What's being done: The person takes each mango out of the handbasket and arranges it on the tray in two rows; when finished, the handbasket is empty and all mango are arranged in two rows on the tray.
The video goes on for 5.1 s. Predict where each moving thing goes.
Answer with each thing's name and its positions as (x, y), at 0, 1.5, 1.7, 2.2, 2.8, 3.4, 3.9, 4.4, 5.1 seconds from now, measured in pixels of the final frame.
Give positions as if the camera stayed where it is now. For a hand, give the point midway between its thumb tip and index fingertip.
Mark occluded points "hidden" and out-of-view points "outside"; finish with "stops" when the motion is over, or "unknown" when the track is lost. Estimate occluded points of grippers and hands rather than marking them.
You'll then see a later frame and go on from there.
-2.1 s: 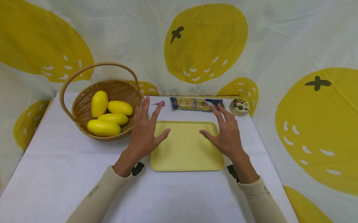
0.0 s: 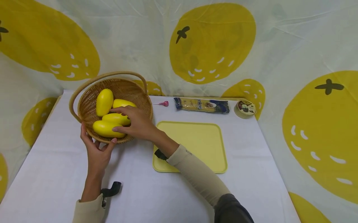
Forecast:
yellow mango: (109, 129) (113, 124) (117, 120) (140, 113) (166, 114) (168, 126) stops
right hand: (114, 121) (113, 120) (119, 116) (145, 108) (171, 110) (172, 122) (173, 122) (173, 120) (150, 113)

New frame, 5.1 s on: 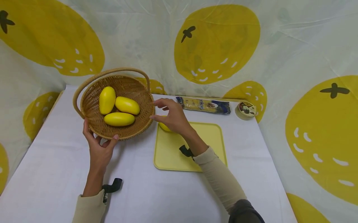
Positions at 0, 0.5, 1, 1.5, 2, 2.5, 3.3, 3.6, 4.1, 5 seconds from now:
yellow mango: (119, 119) (119, 119) (119, 119) (118, 120) (118, 123) (118, 121) (128, 114) (140, 111) (165, 113) (199, 120)
right hand: (154, 111) (129, 110) (117, 115) (118, 119) (119, 122) (119, 120) (130, 113) (143, 111) (168, 113) (201, 119)

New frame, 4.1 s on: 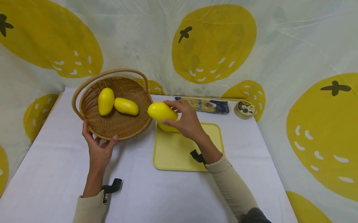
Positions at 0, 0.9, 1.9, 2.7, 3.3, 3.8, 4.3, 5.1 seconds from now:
yellow mango: (163, 113) (197, 120) (198, 125) stops
yellow mango: (126, 107) (126, 107) (126, 107) (126, 107) (126, 105) (123, 104) (123, 109) (124, 117)
right hand: (166, 112) (200, 119) (203, 120) (150, 106) (123, 105) (121, 104) (124, 108) (125, 116)

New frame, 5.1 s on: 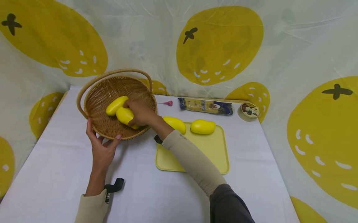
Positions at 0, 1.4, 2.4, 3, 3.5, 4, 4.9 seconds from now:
yellow mango: (128, 118) (153, 119) (170, 138) (170, 142) stops
yellow mango: (116, 105) (116, 105) (116, 105) (116, 105) (116, 105) (116, 105) (132, 124)
right hand: (128, 116) (157, 119) (173, 140) (173, 142) (158, 126) (139, 118) (129, 119)

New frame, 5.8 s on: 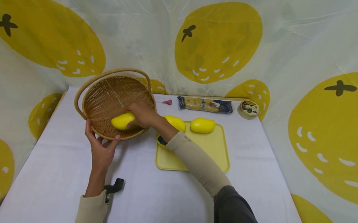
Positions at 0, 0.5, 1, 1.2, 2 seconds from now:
yellow mango: (125, 121) (126, 117) (140, 115) (147, 116) (179, 123)
right hand: (127, 120) (128, 117) (143, 115) (150, 116) (181, 122)

